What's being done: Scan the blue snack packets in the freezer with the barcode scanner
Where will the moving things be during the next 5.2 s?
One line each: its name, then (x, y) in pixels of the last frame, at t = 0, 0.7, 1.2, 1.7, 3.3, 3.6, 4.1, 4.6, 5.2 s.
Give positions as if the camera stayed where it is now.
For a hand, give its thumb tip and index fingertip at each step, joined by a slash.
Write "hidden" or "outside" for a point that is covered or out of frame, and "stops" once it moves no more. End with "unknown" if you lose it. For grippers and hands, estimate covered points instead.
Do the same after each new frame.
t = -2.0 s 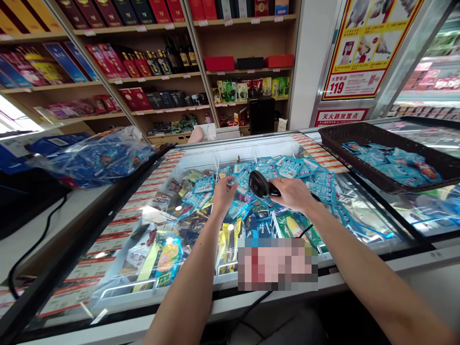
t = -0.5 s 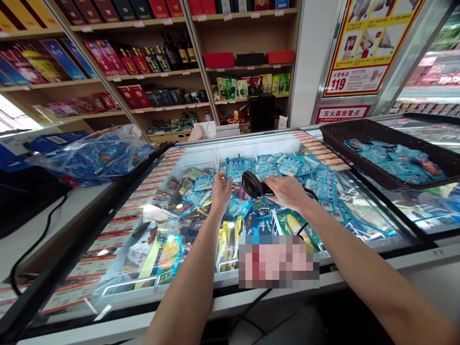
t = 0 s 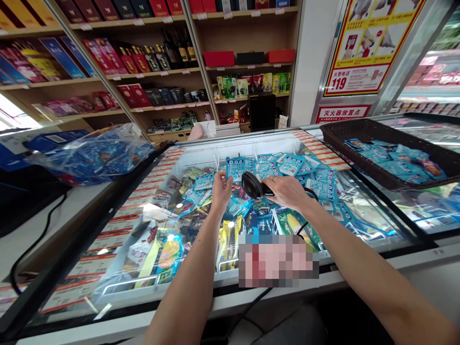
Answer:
blue snack packet: (235, 170) (219, 171) (212, 178) (212, 178) (212, 178) (212, 178) (212, 178) (212, 178) hidden
blue snack packet: hidden hidden (242, 182) (240, 181) (232, 174) (233, 174) (232, 174) (232, 174) (227, 173)
left hand: (234, 178)/(229, 176) (213, 178)/(208, 173) (247, 185)/(248, 176) (245, 186)/(240, 176) (230, 177)/(224, 169) (230, 176)/(223, 170) (230, 177)/(223, 169) (230, 177)/(224, 170) (226, 176)/(218, 169)

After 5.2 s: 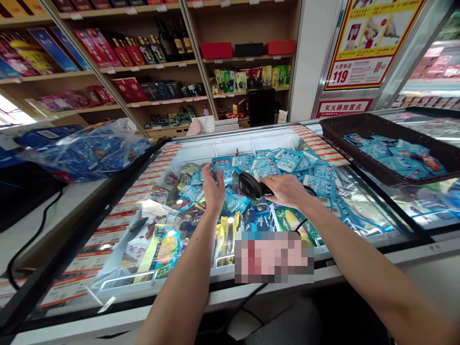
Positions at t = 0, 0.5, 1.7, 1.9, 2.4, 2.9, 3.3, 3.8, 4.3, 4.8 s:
black barcode scanner: (252, 186) (254, 184) (259, 181) (259, 182) (258, 183) (256, 185) (255, 186) (254, 186) (262, 179) (267, 172)
blue snack packet: (222, 170) (212, 173) (198, 176) (198, 176) (198, 176) (198, 176) (198, 176) (198, 176) hidden hidden
blue snack packet: hidden hidden (231, 169) (229, 171) (228, 171) (226, 170) (226, 170) (226, 171) (214, 170) (202, 172)
left hand: (221, 172)/(213, 165) (228, 180)/(228, 174) (233, 173)/(231, 177) (232, 174)/(225, 168) unknown
right hand: (266, 194)/(264, 185) (268, 193)/(267, 183) (273, 190)/(271, 180) (272, 191)/(270, 180) (272, 192)/(271, 183) (270, 193)/(269, 184) (269, 195)/(268, 185) (269, 196)/(268, 185) (275, 188)/(274, 179) (279, 183)/(279, 174)

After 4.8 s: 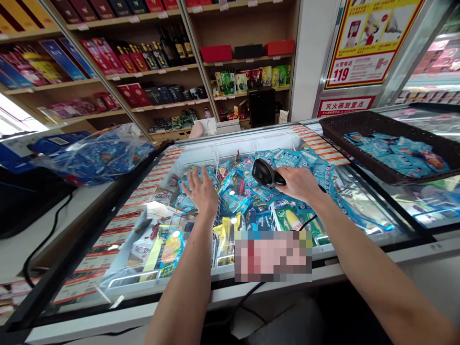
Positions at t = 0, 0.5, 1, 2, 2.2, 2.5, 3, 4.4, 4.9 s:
black barcode scanner: (265, 173) (267, 171) (266, 173) (259, 179) (258, 180) (258, 181) (260, 176) (276, 162) (272, 165)
blue snack packet: hidden hidden (236, 179) (234, 173) (234, 173) (234, 173) (233, 172) (223, 176) (223, 176)
left hand: (216, 182)/(208, 168) (235, 183)/(236, 174) (242, 185)/(235, 180) (231, 181)/(226, 170) (231, 181)/(227, 170) (232, 181)/(228, 171) (230, 181)/(225, 170) (253, 187)/(254, 186) (250, 187)/(241, 178)
right hand: (278, 183)/(277, 174) (279, 182)/(280, 173) (278, 183)/(278, 174) (273, 188)/(271, 179) (273, 189)/(270, 180) (272, 190)/(270, 180) (274, 186)/(272, 175) (284, 173)/(288, 167) (281, 176)/(284, 170)

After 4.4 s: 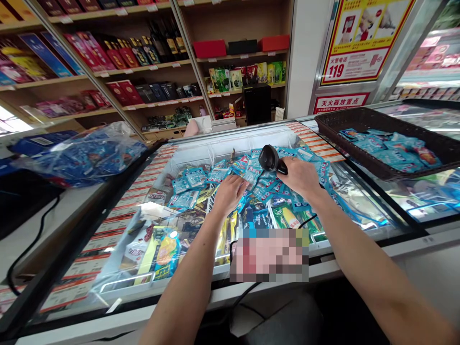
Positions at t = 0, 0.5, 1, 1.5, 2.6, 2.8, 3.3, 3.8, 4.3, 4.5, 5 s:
black barcode scanner: (271, 160) (267, 163) (261, 171) (254, 182) (256, 177) (257, 176) (263, 171) (262, 172) (259, 175) (258, 176) (254, 182)
blue snack packet: (244, 180) (241, 180) (225, 171) (225, 169) (209, 173) (199, 176) (199, 176) (199, 176) (199, 176) hidden hidden
blue snack packet: hidden hidden hidden hidden hidden hidden hidden (234, 182) (229, 177) (225, 168) (222, 167)
left hand: (248, 186)/(249, 185) (246, 186)/(236, 177) (226, 174)/(217, 171) (225, 174)/(218, 170) (214, 177)/(195, 170) (226, 179)/(220, 169) (228, 181)/(229, 172) (240, 184)/(236, 177) (227, 178)/(223, 169) (222, 176)/(216, 168) (224, 175)/(216, 172)
right hand: (279, 171)/(284, 164) (276, 174)/(280, 168) (272, 181)/(273, 171) (266, 190)/(264, 179) (271, 185)/(268, 176) (271, 185)/(269, 176) (274, 181)/(275, 171) (273, 181)/(273, 172) (272, 184)/(271, 175) (271, 184)/(269, 176) (267, 189)/(265, 178)

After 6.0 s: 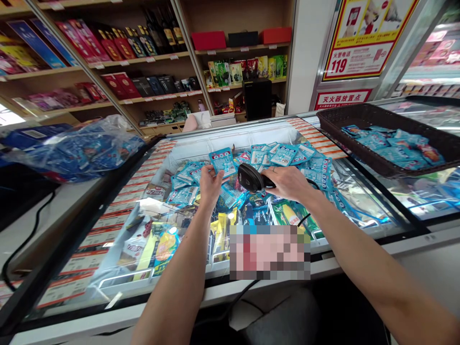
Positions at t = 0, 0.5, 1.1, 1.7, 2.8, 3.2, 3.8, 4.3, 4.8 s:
black barcode scanner: (252, 178) (250, 180) (266, 165) (275, 161) (278, 157) (271, 165) (264, 175) (263, 175) (266, 172)
blue snack packet: (223, 162) (223, 162) (210, 171) (204, 174) (204, 174) hidden hidden hidden hidden
left hand: (224, 171)/(216, 169) (225, 171)/(217, 170) (215, 173)/(200, 163) (240, 175)/(240, 170) (242, 177)/(233, 169) (229, 167)/(223, 160) (233, 168)/(235, 159) (235, 168)/(234, 157) (228, 168)/(228, 158)
right hand: (267, 187)/(265, 176) (266, 189)/(262, 177) (280, 175)/(279, 165) (286, 173)/(286, 162) (288, 169)/(290, 160) (283, 177)/(281, 166) (277, 184)/(274, 173) (277, 185)/(275, 174) (279, 182)/(277, 171)

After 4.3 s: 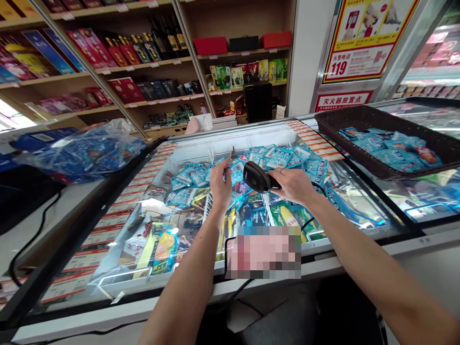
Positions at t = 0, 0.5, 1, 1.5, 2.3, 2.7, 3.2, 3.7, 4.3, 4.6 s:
black barcode scanner: (258, 177) (261, 174) (269, 165) (272, 161) (270, 163) (270, 164) (269, 165) (270, 165) (263, 171) (263, 171)
blue snack packet: (236, 172) (233, 171) (215, 174) (209, 178) (209, 178) (209, 178) hidden hidden hidden hidden
blue snack packet: hidden hidden (241, 185) (241, 185) (243, 181) (242, 179) (233, 179) (237, 181) (239, 164) (240, 167)
left hand: (231, 170)/(230, 160) (224, 171)/(224, 161) (233, 180)/(236, 176) (237, 175)/(236, 173) (253, 182)/(247, 179) (249, 176)/(245, 180) (226, 168)/(225, 165) (231, 171)/(229, 169) (231, 171)/(228, 160) (233, 171)/(233, 161)
right hand: (271, 187)/(269, 177) (274, 184)/(272, 173) (279, 176)/(280, 166) (281, 173)/(283, 164) (279, 175)/(281, 165) (280, 176)/(281, 165) (280, 176)/(280, 166) (279, 177)/(281, 167) (275, 182)/(274, 171) (275, 182)/(274, 172)

